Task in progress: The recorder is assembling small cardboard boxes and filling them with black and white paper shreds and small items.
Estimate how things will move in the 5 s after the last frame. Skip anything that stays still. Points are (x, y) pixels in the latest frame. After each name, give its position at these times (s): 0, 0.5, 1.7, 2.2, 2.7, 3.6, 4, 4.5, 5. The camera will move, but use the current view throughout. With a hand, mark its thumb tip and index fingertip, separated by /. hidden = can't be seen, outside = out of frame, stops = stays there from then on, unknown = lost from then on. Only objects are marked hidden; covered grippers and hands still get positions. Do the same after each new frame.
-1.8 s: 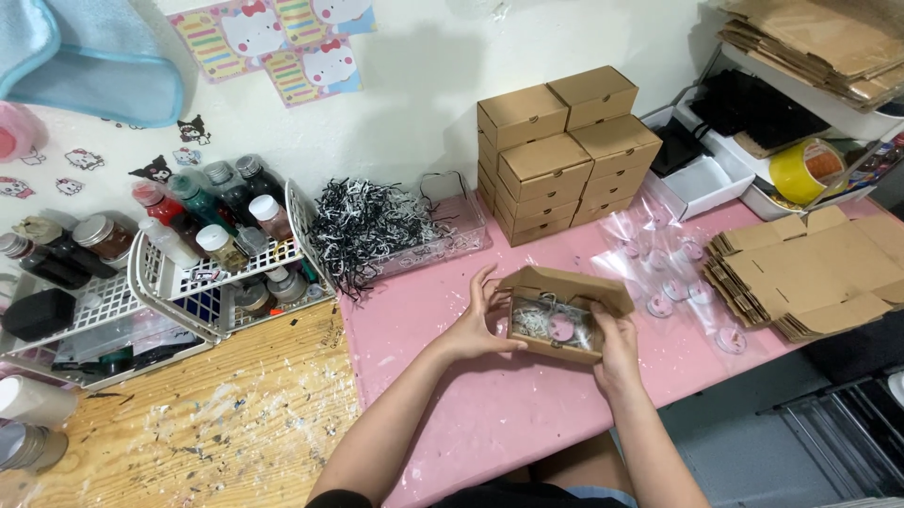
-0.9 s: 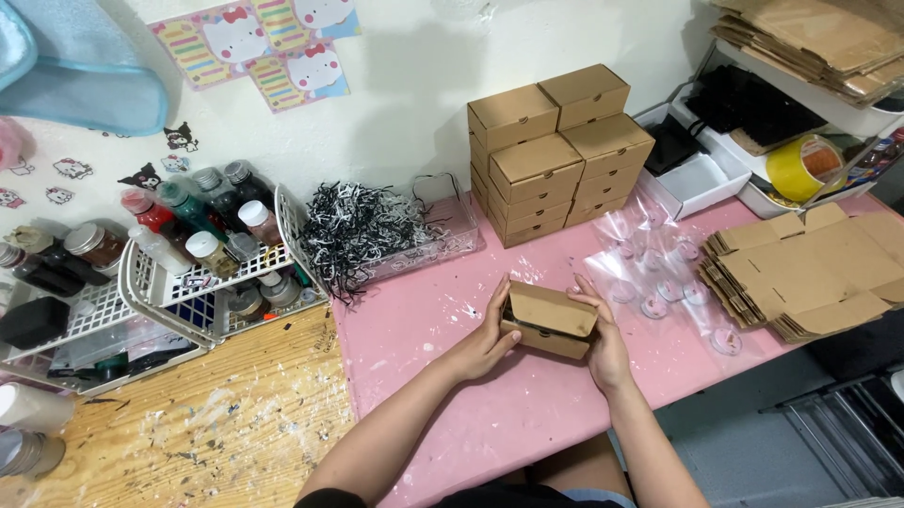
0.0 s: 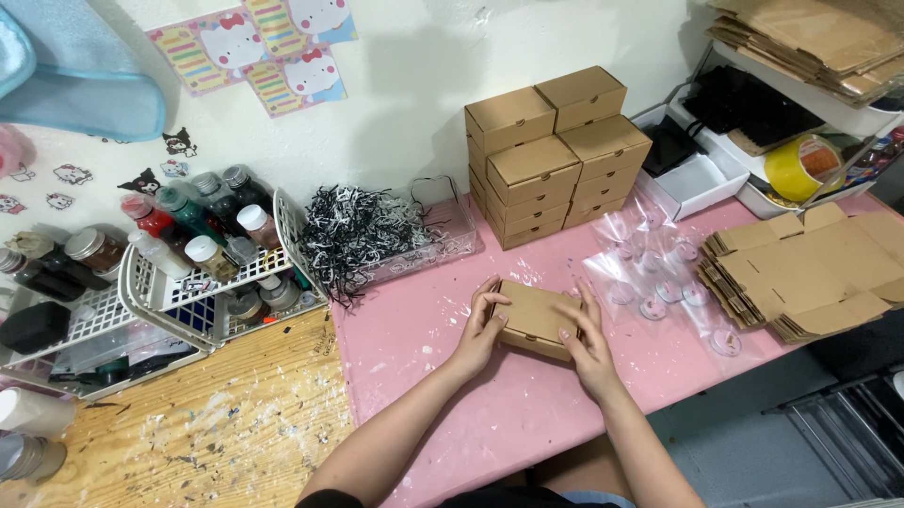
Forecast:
brown cardboard box: (538, 319) (544, 301) (532, 148) stops
brown cardboard box: (809, 270) (809, 270) (809, 270) (809, 270) (851, 269) outside (667, 263) (510, 298) (527, 313)
left hand: (506, 312)/(508, 305) (527, 333)/(497, 276) (530, 167)/(511, 142) (645, 265)/(655, 224) (764, 337)/(772, 287) (791, 330)/(769, 289) (625, 276)/(589, 201) (449, 309)/(447, 262) (486, 341)/(464, 275)
right hand: (557, 332)/(546, 314) (580, 314)/(587, 290) (581, 138)/(576, 136) (729, 225)/(746, 209) (775, 301)/(769, 296) outside (716, 349)/(693, 338) (583, 376)/(607, 283) (564, 345)/(590, 278)

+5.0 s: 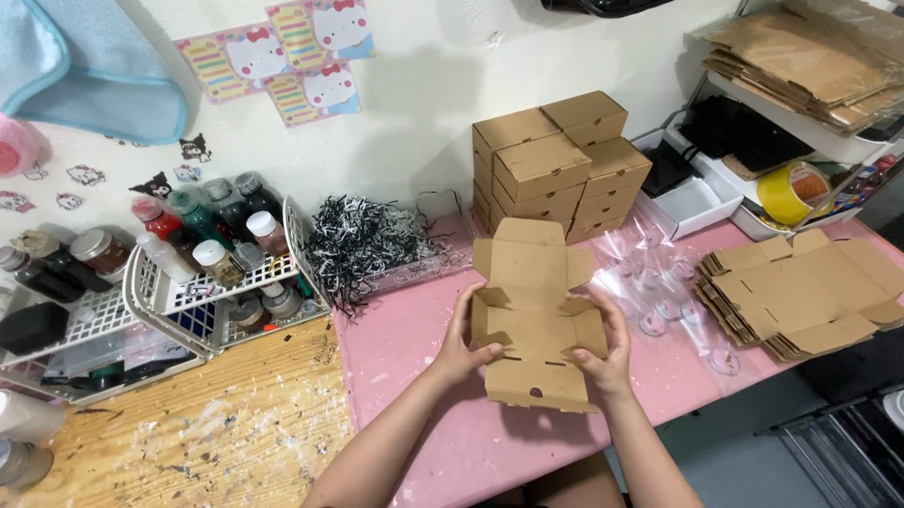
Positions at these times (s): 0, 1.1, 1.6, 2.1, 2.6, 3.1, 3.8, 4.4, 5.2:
brown cardboard box: (535, 322) (538, 301) (541, 301) (538, 310) (542, 305) (538, 321) (520, 333) stops
bunch of black and white paper shreds: hidden hidden hidden hidden hidden hidden hidden (413, 221) (413, 241)
left hand: (498, 347)/(475, 284) (514, 349)/(502, 322) (514, 348)/(481, 300) (514, 356)/(497, 310) (536, 372)/(506, 298) (524, 392)/(503, 311) (391, 277)/(366, 231) (415, 251)/(405, 248) (412, 259)/(402, 227)
right hand: (574, 352)/(597, 289) (580, 352)/(579, 293) (558, 344)/(580, 303) (557, 357)/(569, 304) (564, 341)/(572, 310) (579, 336)/(577, 319) (400, 278)/(386, 226) (418, 209)/(418, 199) (433, 259)/(426, 247)

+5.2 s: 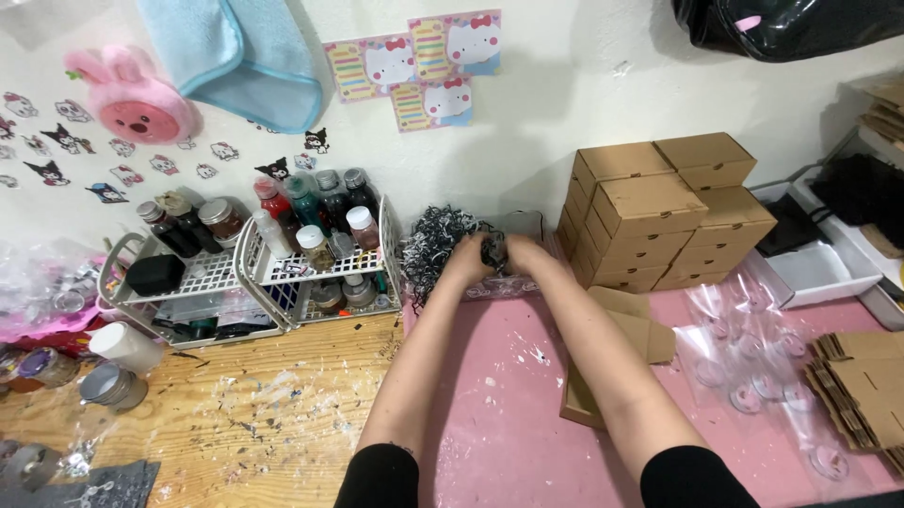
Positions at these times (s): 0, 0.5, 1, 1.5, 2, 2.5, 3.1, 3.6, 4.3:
bunch of black and white paper shreds: (493, 250) (527, 170) (521, 200) (498, 255) (546, 199) (650, 312) (615, 375) (605, 387) (612, 378)
left hand: (491, 268)/(486, 235) (494, 265)/(490, 242) (472, 247)/(472, 244) (477, 278)/(480, 260) (480, 262)/(489, 252) (611, 343)/(632, 286) (595, 388)/(593, 371) (595, 389)/(596, 372) (585, 381)/(587, 350)
right hand: (509, 271)/(504, 258) (543, 171)/(538, 156) (535, 200)/(529, 188) (514, 269)/(518, 258) (569, 197)/(562, 185) (692, 326)/(672, 306) (639, 383)/(631, 351) (632, 426)/(627, 410) (645, 399)/(644, 360)

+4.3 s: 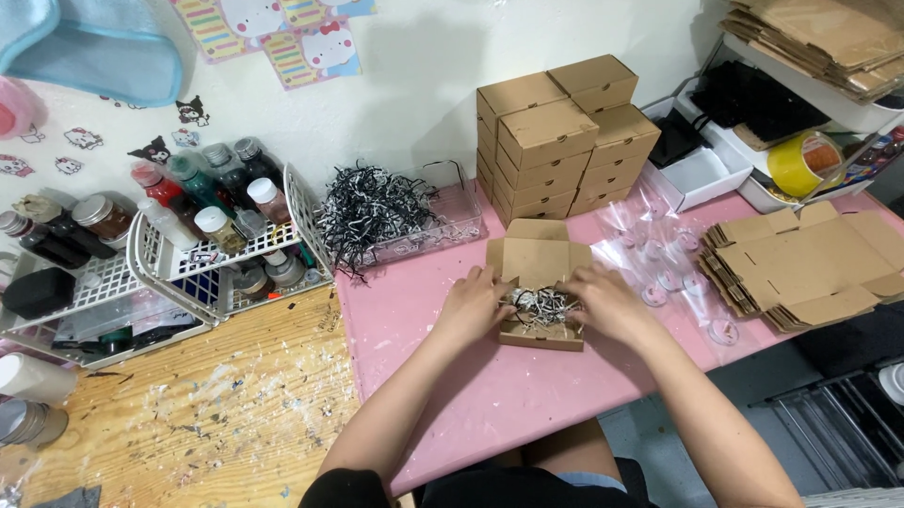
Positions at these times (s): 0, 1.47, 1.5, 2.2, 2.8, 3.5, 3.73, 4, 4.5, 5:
bunch of black and white paper shreds: (541, 306) (536, 315) (537, 315) (547, 314) (562, 304) (531, 312) stops
pink round item in clear bag: (653, 294) (653, 294) (653, 294) hidden hidden (641, 319) (639, 331) (643, 330) (569, 303) (546, 312)
left hand: (511, 312)/(510, 284) (508, 315)/(504, 318) (510, 317)/(506, 319) (540, 320)/(526, 324) (577, 324)/(575, 310) (633, 303)/(607, 286) (626, 303)/(607, 275) (635, 301)/(631, 275) (527, 289)/(519, 282) (503, 305)/(495, 295)
right hand: (566, 318)/(563, 283) (562, 323)/(576, 324) (559, 326)/(574, 324) (616, 310)/(611, 303) (630, 313)/(639, 289) (627, 340)/(660, 313) (626, 350)/(659, 321) (636, 349)/(659, 323) (595, 300)/(589, 297) (563, 308)/(570, 306)

